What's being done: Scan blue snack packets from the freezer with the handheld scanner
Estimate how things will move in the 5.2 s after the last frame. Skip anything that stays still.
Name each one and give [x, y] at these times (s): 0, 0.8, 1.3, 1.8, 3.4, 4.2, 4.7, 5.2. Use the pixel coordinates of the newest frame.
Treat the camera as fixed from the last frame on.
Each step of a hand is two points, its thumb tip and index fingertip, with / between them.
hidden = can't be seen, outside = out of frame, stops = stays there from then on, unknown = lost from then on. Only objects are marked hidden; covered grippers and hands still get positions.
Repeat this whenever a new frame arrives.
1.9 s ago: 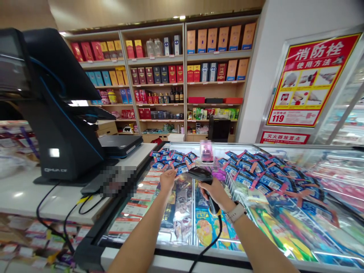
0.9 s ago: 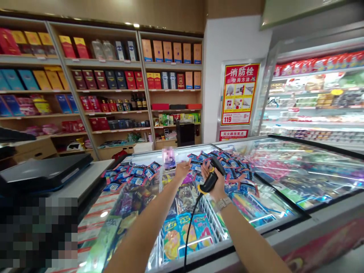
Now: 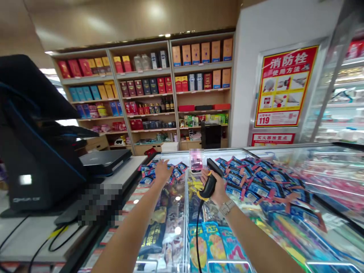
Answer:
black and yellow handheld barcode scanner: [211, 179] [186, 188] [200, 196] [201, 196] [263, 184] [250, 184] [192, 199] [200, 196]
blue snack packet: hidden [168, 176] [186, 182] [186, 186] [234, 170] hidden hidden hidden
left hand: [173, 166]/[170, 160] [168, 179]/[169, 171] [187, 186]/[183, 181] [184, 186]/[183, 187] [231, 168]/[230, 163] [194, 166]/[196, 163] [171, 182]/[170, 185] [182, 189]/[180, 188]
right hand: [210, 172]/[209, 173] [183, 180]/[182, 180] [198, 187]/[197, 182] [199, 186]/[198, 181] [265, 177]/[264, 178] [248, 177]/[249, 178] [187, 189]/[187, 188] [199, 184]/[197, 183]

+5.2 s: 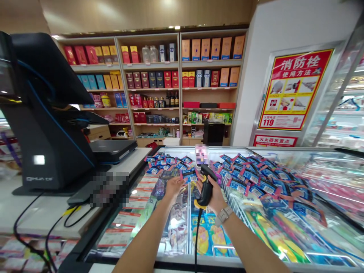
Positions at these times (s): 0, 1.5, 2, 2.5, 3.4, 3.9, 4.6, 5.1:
black and yellow handheld barcode scanner: [206, 187] [266, 179] [273, 181] [277, 181] [202, 188] [208, 189] [202, 186] [204, 185]
blue snack packet: [189, 177] [231, 165] [257, 165] hidden hidden hidden hidden hidden
blue snack packet: hidden hidden hidden [229, 156] [206, 169] [192, 177] [182, 173] [182, 174]
left hand: [189, 179]/[186, 179] [227, 163]/[225, 165] [254, 165]/[258, 164] [230, 155]/[231, 153] unknown
right hand: [206, 176]/[204, 175] [264, 170]/[265, 172] [273, 174]/[275, 175] [270, 172]/[277, 170] [197, 181]/[197, 180] [204, 181]/[204, 178] [198, 192]/[204, 198] [199, 190]/[205, 198]

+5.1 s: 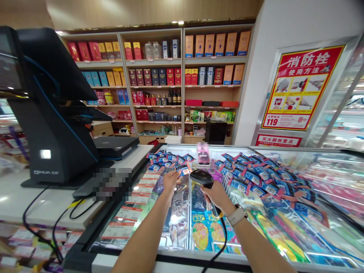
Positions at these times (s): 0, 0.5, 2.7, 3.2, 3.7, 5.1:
black and yellow handheld barcode scanner: [205, 184] [251, 184] hidden [174, 178] [199, 181] [215, 188]
blue snack packet: [184, 171] [216, 176] hidden hidden hidden hidden
bunch of blue snack packets: [165, 161] [165, 161] [168, 166] [160, 179] [150, 177] [150, 177]
blue snack packet: hidden hidden hidden hidden [181, 173] [189, 174]
left hand: [183, 171]/[181, 173] [213, 174]/[210, 172] [167, 171]/[167, 161] [160, 171]/[159, 171] [178, 165]/[179, 169] [189, 173]/[186, 179]
right hand: [200, 188]/[206, 196] [248, 175]/[247, 176] unknown

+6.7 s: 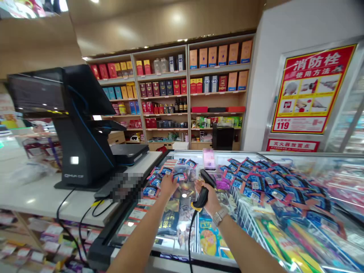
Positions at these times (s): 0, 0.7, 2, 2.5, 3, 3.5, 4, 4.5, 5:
black and yellow handheld barcode scanner: [204, 190] [211, 189] [211, 191] [212, 190] [282, 191] [287, 192] [210, 183] [188, 193] [214, 189]
blue snack packet: [180, 177] [198, 179] [188, 177] [190, 177] [251, 175] [259, 172] hidden hidden hidden
blue snack packet: hidden hidden hidden hidden hidden hidden hidden [178, 182] [200, 177]
left hand: [176, 178]/[174, 175] [194, 176]/[193, 181] [185, 175]/[186, 178] [191, 177]/[189, 179] [247, 173]/[248, 172] [255, 173]/[257, 167] [181, 176]/[183, 172] [178, 181]/[176, 174] [201, 179]/[197, 179]
right hand: [201, 183]/[203, 181] [208, 182]/[209, 179] [202, 188]/[206, 192] [207, 184]/[208, 187] [280, 183]/[279, 180] [285, 185]/[284, 184] [206, 176]/[208, 176] [184, 184]/[185, 185] [209, 181]/[211, 181]

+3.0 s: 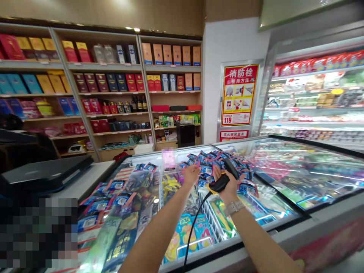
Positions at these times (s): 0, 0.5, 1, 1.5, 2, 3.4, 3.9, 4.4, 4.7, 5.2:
black and yellow handheld barcode scanner: [224, 177] [228, 177] [166, 188] [142, 207] [171, 193] [165, 198] [190, 184] [214, 174] [213, 173] [190, 179]
blue snack packet: [204, 169] [210, 165] hidden hidden hidden hidden hidden hidden hidden hidden
blue snack packet: hidden hidden hidden [132, 196] [157, 184] [145, 188] [153, 186] [198, 164] [198, 164] hidden
left hand: [200, 168]/[201, 167] [207, 166]/[208, 161] [136, 188]/[139, 182] [133, 195]/[130, 187] [157, 186]/[155, 187] [147, 189]/[145, 190] [153, 189]/[150, 187] [197, 167]/[197, 160] [197, 167]/[198, 161] [155, 172]/[156, 165]
right hand: [223, 171]/[222, 168] [226, 171]/[226, 171] [161, 182]/[163, 181] [137, 197]/[138, 199] [165, 186]/[168, 185] [162, 203]/[165, 210] [187, 177]/[188, 178] [214, 166]/[213, 167] [213, 168]/[214, 167] [188, 172]/[189, 170]

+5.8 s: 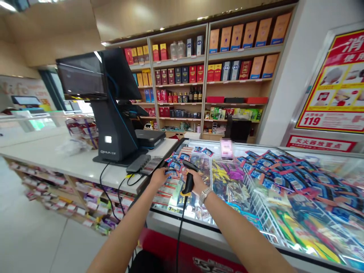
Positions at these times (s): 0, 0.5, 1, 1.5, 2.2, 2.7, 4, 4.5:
black and yellow handheld barcode scanner: [189, 178] [213, 177] [235, 174] [237, 176] [244, 174] [306, 175] [202, 176] [226, 176]
blue snack packet: [171, 173] [201, 166] [206, 164] [211, 162] [216, 164] [274, 155] hidden hidden
blue snack packet: hidden hidden hidden hidden hidden hidden [178, 167] [213, 162]
left hand: [170, 175]/[170, 171] [201, 166]/[197, 162] unknown
right hand: [186, 169]/[187, 170] [210, 170]/[211, 168] [234, 166]/[233, 166] [229, 172]/[231, 176] [241, 165]/[240, 166] [310, 168]/[306, 165] [197, 168]/[198, 167] [223, 169]/[224, 166]

